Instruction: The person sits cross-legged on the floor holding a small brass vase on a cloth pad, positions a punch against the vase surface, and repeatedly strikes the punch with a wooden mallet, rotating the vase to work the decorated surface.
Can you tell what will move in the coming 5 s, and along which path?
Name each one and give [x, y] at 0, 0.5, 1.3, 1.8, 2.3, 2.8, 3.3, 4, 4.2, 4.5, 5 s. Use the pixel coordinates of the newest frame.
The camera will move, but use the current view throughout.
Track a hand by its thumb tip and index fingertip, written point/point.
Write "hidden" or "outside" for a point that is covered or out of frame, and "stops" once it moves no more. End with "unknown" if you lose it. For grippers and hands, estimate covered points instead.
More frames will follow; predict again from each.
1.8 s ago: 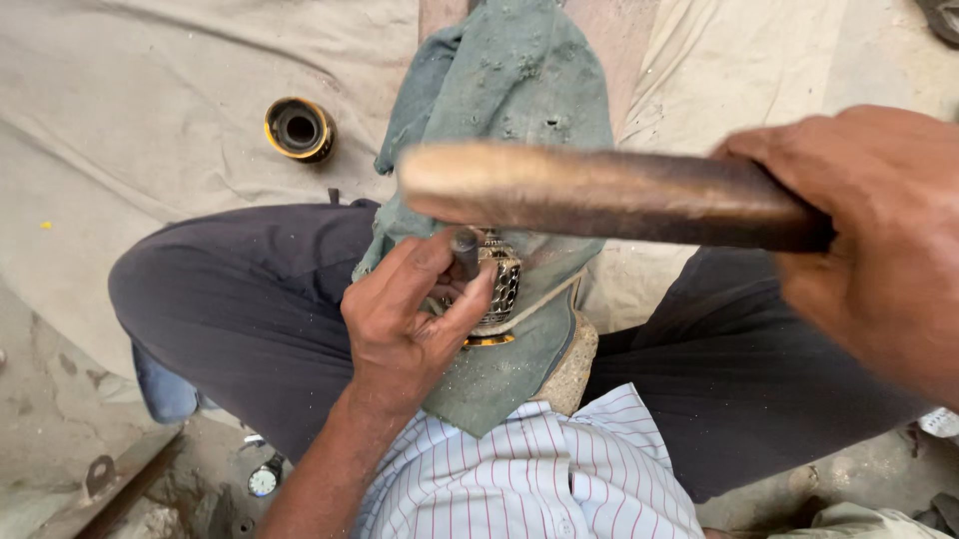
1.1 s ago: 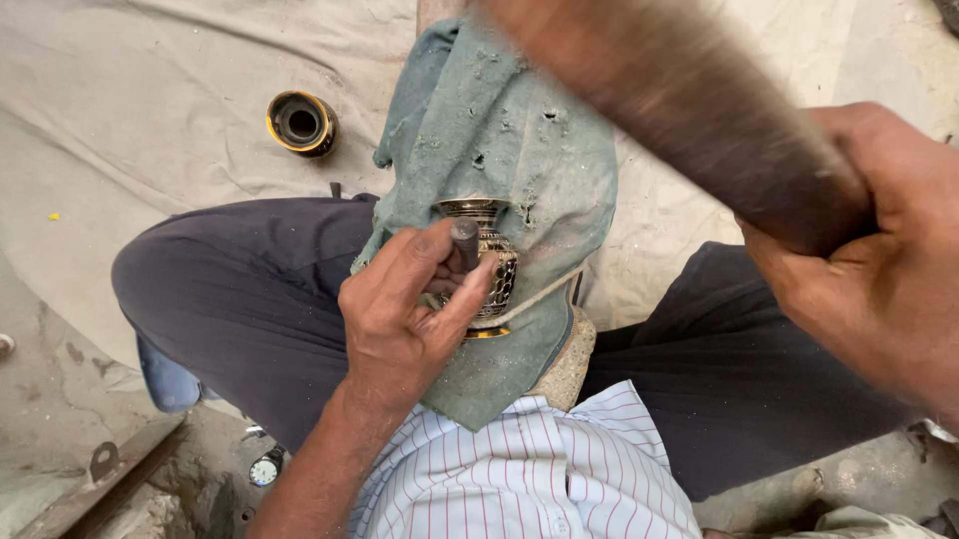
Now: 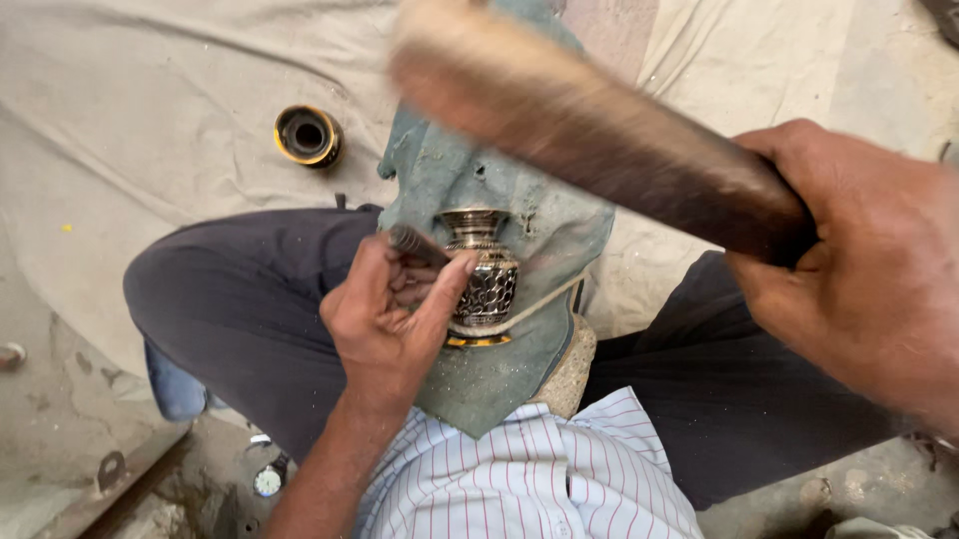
wooden mallet stick: [637, 157] [575, 196] [622, 267] [669, 264] [858, 261] [742, 394] outside [773, 385] [834, 280] [783, 383] [756, 365]
steel punch: [424, 250] [458, 290] [491, 342] [535, 398] [558, 458] [550, 456] [567, 476] [569, 491] [555, 514] [545, 472] [544, 492]
left hand: [460, 261]/[433, 247] [492, 296]/[462, 270] [523, 357]/[496, 330] [569, 410]/[539, 381] [593, 463]/[562, 439] [591, 463]/[558, 447] [602, 480]/[570, 467] [606, 495]/[575, 493] [599, 508]/[569, 489] [578, 486]/[551, 444] [572, 517]/[532, 496]
right hand: [731, 229]/[716, 163] [808, 238]/[761, 165] [844, 305]/[803, 222] [910, 356]/[857, 290] outside/[883, 359] outside/[954, 371] outside outside outside/[914, 374] outside [953, 485]/[903, 430]

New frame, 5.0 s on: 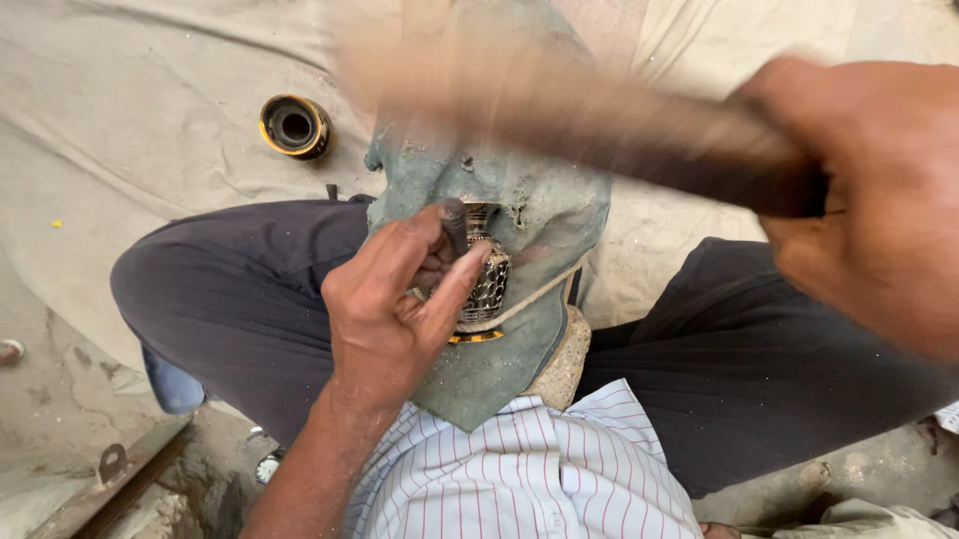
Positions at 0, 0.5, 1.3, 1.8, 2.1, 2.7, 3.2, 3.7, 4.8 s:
wooden mallet stick: [614, 127] [832, 104] [633, 136] [650, 118] [630, 203] [710, 153] [685, 248] [776, 184] [705, 208]
steel punch: [456, 229] [425, 230] [442, 190] [437, 205] [443, 208] [472, 228] [499, 257] [503, 247] [462, 260]
left hand: [479, 255]/[445, 228] [458, 249]/[432, 190] [449, 238]/[444, 164] [442, 243]/[435, 187] [446, 245]/[439, 190] [476, 268]/[477, 200] [498, 292]/[500, 239] [514, 293]/[510, 230] [472, 299]/[462, 242]
right hand: [748, 203]/[709, 157] [708, 186]/[746, 109] [654, 235]/[658, 122] [683, 224]/[668, 134] [682, 244]/[665, 154] [724, 276]/[698, 202] [743, 284]/[739, 221] [762, 287]/[787, 241] [659, 334]/[675, 258]

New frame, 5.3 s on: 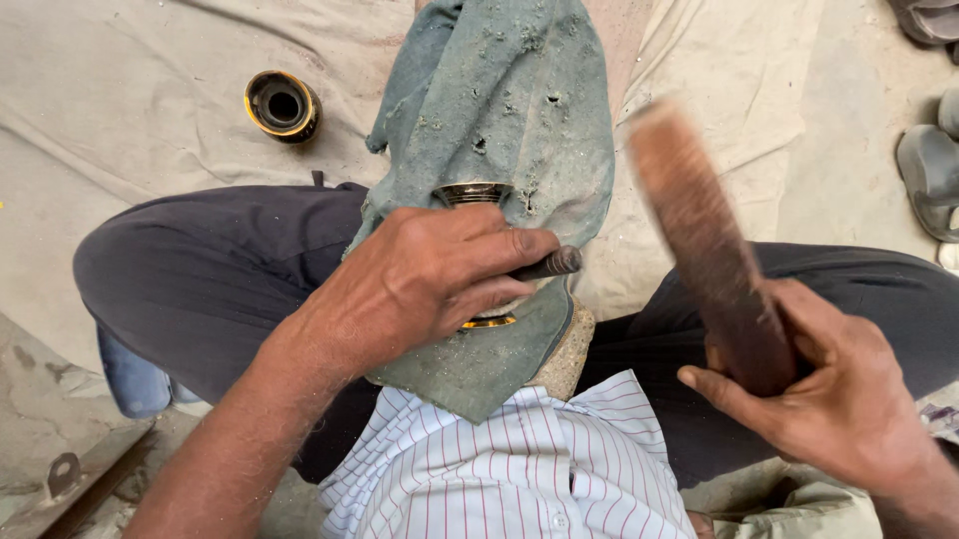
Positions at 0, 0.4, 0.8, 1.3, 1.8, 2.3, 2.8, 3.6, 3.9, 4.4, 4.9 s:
wooden mallet stick: [715, 255] [818, 307] [695, 312] [606, 247] [769, 335] [776, 380] [747, 369] [766, 335] [825, 338] [770, 323] [763, 320]
steel punch: [539, 266] [544, 281] [528, 282] [419, 229] [588, 282] [616, 296] [624, 293] [622, 265] [627, 263] [636, 253] [633, 246]
engraved brass vase: [477, 258] [477, 258] [477, 258] [486, 251] [521, 236] stops
left hand: [531, 296]/[548, 240] [531, 313]/[548, 265] [521, 303]/[538, 269] [439, 257]/[427, 205] [559, 306]/[610, 261] [564, 293]/[629, 275] [582, 288]/[637, 271] [587, 280]/[638, 248] [592, 277]/[645, 246] [595, 264]/[653, 231] [597, 268]/[645, 225]
right hand: [697, 382]/[721, 322] [708, 404]/[750, 367] [646, 396]/[667, 364] [580, 364]/[574, 296] [684, 425]/[710, 378] [696, 425]/[734, 392] [708, 415]/[746, 392] [735, 403]/[765, 369] [817, 344]/[806, 355] [750, 387]/[787, 357] [760, 388]/[800, 358]

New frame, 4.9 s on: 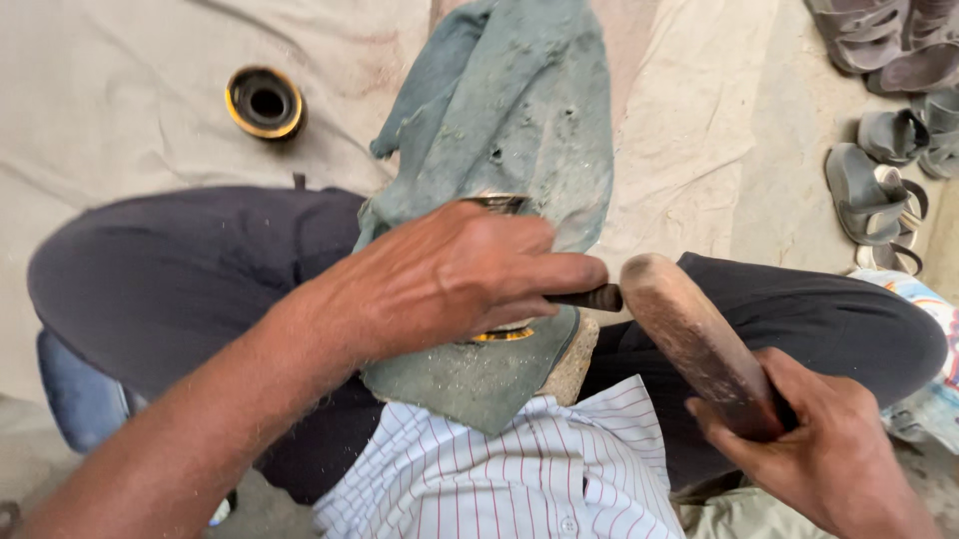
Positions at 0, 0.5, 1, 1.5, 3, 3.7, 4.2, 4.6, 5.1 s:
wooden mallet stick: [707, 352] [696, 358] [820, 309] [712, 295] [640, 237] [798, 232] [809, 254] [760, 235] [808, 216]
steel punch: [581, 296] [569, 305] [555, 264] [538, 285] [516, 267] [516, 259] [513, 258] [504, 257] [517, 234]
left hand: [545, 318]/[594, 275] [544, 319]/[583, 285] [543, 307]/[564, 247] [520, 314]/[548, 266] [504, 299]/[522, 251] [506, 290]/[519, 236] [503, 287]/[516, 235] [507, 281]/[518, 233] [508, 273]/[522, 215]
right hand: [705, 422]/[742, 391] [701, 427]/[748, 399] [705, 364]/[729, 320] [694, 319]/[715, 284] [660, 296]/[661, 245] [733, 275]/[747, 231] [721, 303]/[731, 270] [733, 291]/[750, 241] [736, 260]/[746, 222]

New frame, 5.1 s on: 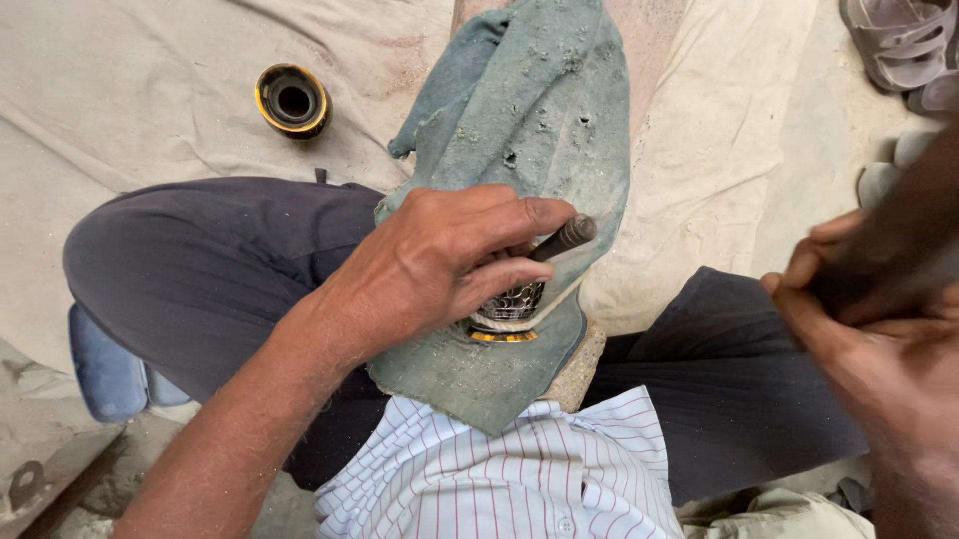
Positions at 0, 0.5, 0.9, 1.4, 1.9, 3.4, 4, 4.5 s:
wooden mallet stick: [907, 232] [804, 196] [902, 182] [847, 203] [768, 210] [894, 195] [882, 213] [895, 248]
steel punch: [557, 241] [547, 246] [555, 245] [552, 247] [548, 239] [536, 231] [530, 230] [488, 233]
left hand: [545, 285]/[565, 220] [539, 282]/[546, 228] [546, 283]/[559, 225] [544, 286]/[566, 225] [538, 277]/[555, 221] [529, 269]/[542, 205] [526, 265]/[536, 205] [514, 262]/[503, 206]
right hand: [812, 281]/[823, 237] [776, 294]/[767, 240] [791, 276]/[817, 228] [788, 297]/[794, 264] [773, 291]/[783, 247] [762, 260]/[792, 202] [774, 266]/[796, 205] [768, 252]/[793, 216]

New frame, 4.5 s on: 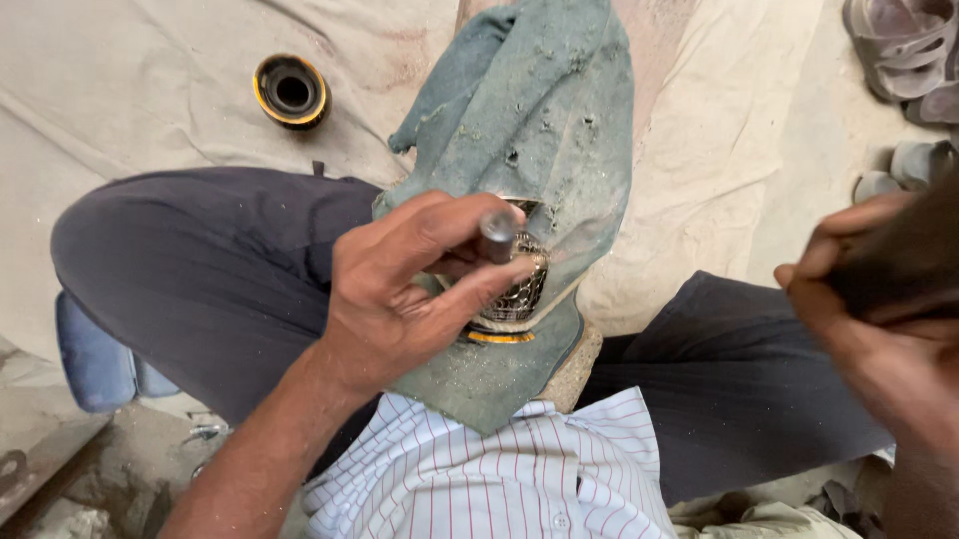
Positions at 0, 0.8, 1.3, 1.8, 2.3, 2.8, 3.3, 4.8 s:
wooden mallet stick: [907, 262] [659, 142] [629, 144] [641, 108] [634, 183] [623, 148] [636, 142] [826, 262]
steel punch: [498, 240] [476, 225] [482, 220] [476, 215] [469, 219] [466, 215] [457, 221] [509, 236]
left hand: [523, 269]/[514, 212] [508, 247]/[478, 203] [508, 241]/[481, 199] [499, 235]/[476, 192] [493, 232]/[466, 199] [487, 236]/[463, 194] [486, 240]/[463, 200] [508, 275]/[515, 211]
right hand: [777, 262]/[804, 226] [818, 179]/[788, 115] [787, 196]/[762, 132] [758, 188]/[749, 133] [754, 204]/[729, 149] [730, 199]/[725, 145] [762, 204]/[741, 132] [747, 302]/[746, 222]

